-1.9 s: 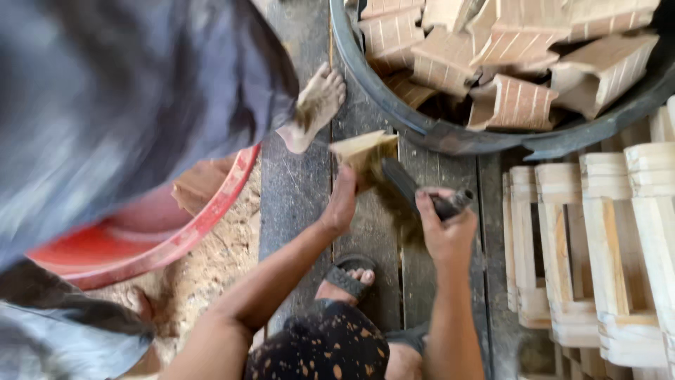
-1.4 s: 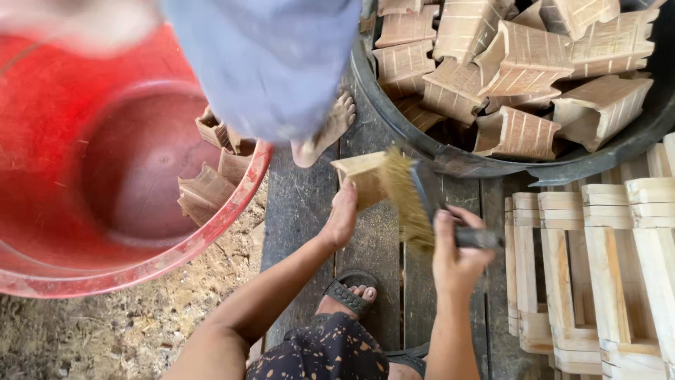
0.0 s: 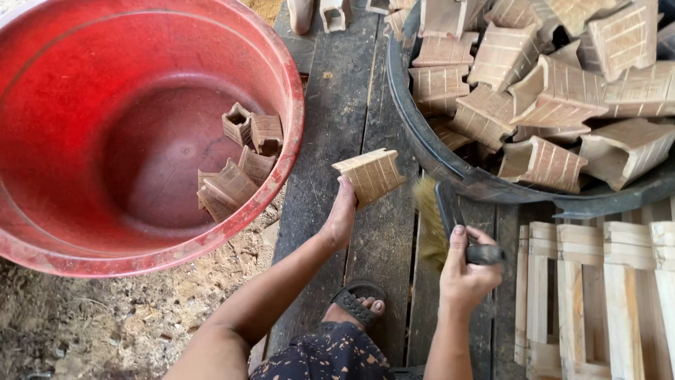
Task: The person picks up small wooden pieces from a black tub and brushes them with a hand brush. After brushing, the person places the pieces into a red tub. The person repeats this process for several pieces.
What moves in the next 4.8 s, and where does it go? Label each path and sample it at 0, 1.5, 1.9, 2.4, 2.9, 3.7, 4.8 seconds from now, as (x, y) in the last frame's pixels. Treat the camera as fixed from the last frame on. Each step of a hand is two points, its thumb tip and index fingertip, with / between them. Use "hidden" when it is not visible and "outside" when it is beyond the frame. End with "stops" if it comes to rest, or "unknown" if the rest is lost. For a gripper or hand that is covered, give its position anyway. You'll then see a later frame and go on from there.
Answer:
hand brush with yellow bristles: (443, 220) (438, 223) (425, 200) (449, 219) (417, 206) (422, 208) (447, 220)
left hand: (345, 182)/(360, 165) (342, 169)/(354, 160) (348, 178)/(358, 166) (344, 174)/(358, 162) (348, 168)/(361, 164) (350, 177)/(354, 180) (343, 177)/(349, 182)
right hand: (451, 233)/(457, 231) (444, 224)/(456, 232) (440, 212)/(445, 213) (449, 221)/(456, 225) (440, 213)/(447, 212) (435, 222)/(443, 219) (448, 229)/(459, 228)

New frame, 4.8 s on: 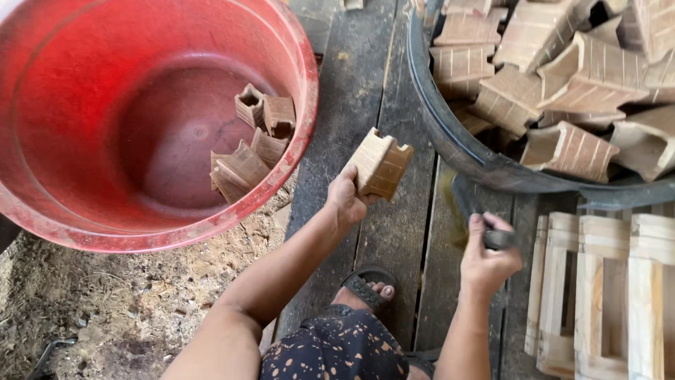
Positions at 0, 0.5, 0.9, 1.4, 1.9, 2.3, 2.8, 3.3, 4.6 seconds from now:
hand brush with yellow bristles: (466, 209) (433, 210) (468, 214) (454, 208) (467, 208) (430, 206) (444, 206) (443, 217) (332, 209)
small hollow wooden piece: (379, 166) (373, 167) (394, 167) (417, 200) (377, 194) (377, 187) (376, 184) (386, 189) (239, 187)
left hand: (358, 162)/(364, 167) (355, 163)/(360, 165) (371, 161)/(377, 160) (400, 186)/(400, 175) (347, 158)/(380, 157) (347, 151)/(375, 149) (356, 152)/(375, 145) (363, 151)/(384, 145) (155, 135)/(241, 129)
right hand: (467, 218)/(478, 217) (444, 220)/(452, 218) (485, 226)/(485, 225) (450, 228)/(461, 217) (471, 217)/(480, 215) (464, 217)/(473, 211) (472, 231)/(482, 226) (463, 225)/(474, 220) (338, 220)/(349, 206)

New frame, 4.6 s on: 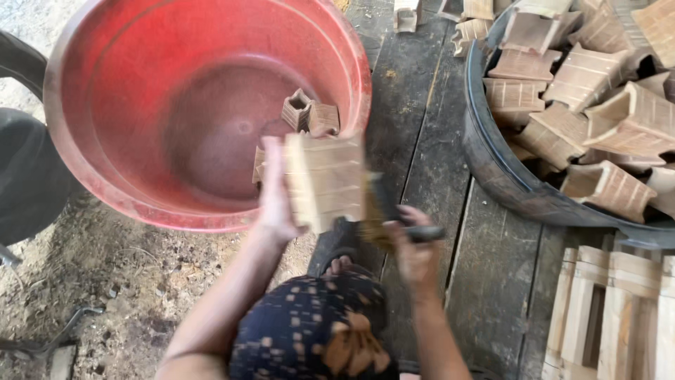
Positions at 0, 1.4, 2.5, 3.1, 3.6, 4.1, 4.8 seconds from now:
hand brush with yellow bristles: (385, 211) (332, 97) (549, 273) (555, 291) (531, 291) (552, 274) (574, 288)
small hollow wooden piece: (325, 179) (205, 283) (478, 264) (503, 259) (456, 242) (462, 245) (455, 245)
left hand: (271, 125)/(329, 128) (209, 264)/(236, 269) (462, 227)/(501, 251) (494, 220)/(507, 235) (455, 230)/(459, 232) (455, 232)/(468, 228) (442, 230)/(453, 214)
right hand: (390, 222)/(400, 211) (341, 101)/(343, 95) (567, 296)/(573, 280) (569, 303)/(577, 301) (545, 305)/(550, 298) (566, 293)/(561, 281) (589, 296)/(593, 292)

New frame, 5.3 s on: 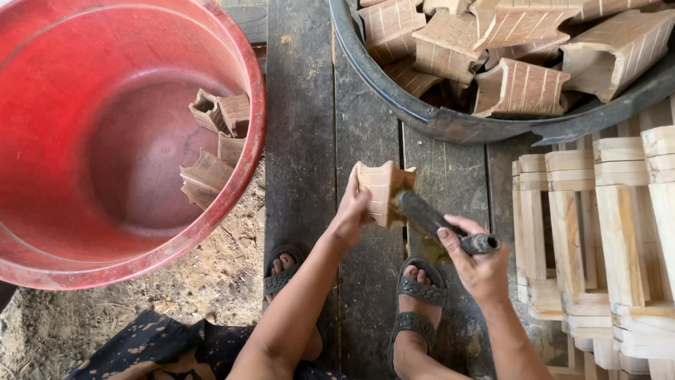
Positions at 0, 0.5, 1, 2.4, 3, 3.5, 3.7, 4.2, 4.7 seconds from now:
hand brush with yellow bristles: (427, 218) (440, 203) (497, 193) (452, 209) (433, 191) (415, 222) (455, 205) (512, 192) (475, 196)
small hollow wooden piece: (384, 192) (379, 194) (376, 193) (371, 193) (367, 193) (369, 192) (363, 191) (370, 196) (368, 189)
left hand: (378, 192)/(365, 164) (365, 197)/(377, 171) (351, 191)/(382, 184) (346, 174)/(370, 172) (345, 182)/(362, 175) (346, 180)/(366, 176) (341, 177)/(369, 172) (350, 185)/(371, 176) (347, 176)/(372, 176)
right hand: (440, 234)/(446, 226) (482, 217)/(487, 202) (520, 216)/(525, 206) (463, 210)/(469, 207) (464, 201)/(472, 195) (454, 214)/(458, 207) (462, 208)/(468, 198) (525, 225)/(530, 213) (487, 202)/(491, 197)

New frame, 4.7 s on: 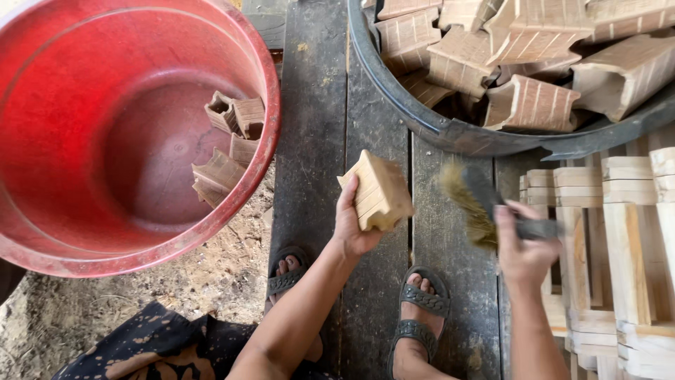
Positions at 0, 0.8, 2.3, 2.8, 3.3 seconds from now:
hand brush with yellow bristles: (483, 203) (491, 194) (495, 217) (492, 218) (490, 232)
small hollow wooden piece: (377, 191) (406, 189) (216, 120) (241, 100) (241, 100)
left hand: (357, 177)/(380, 179) (418, 218)/(388, 169) (224, 120)/(180, 111) (403, 24)/(390, 13) (517, 47)/(509, 28)
right hand: (495, 209)/(499, 205) (523, 220)/(527, 212) (524, 210)/(529, 214) (521, 224)/(519, 222) (517, 236)/(519, 228)

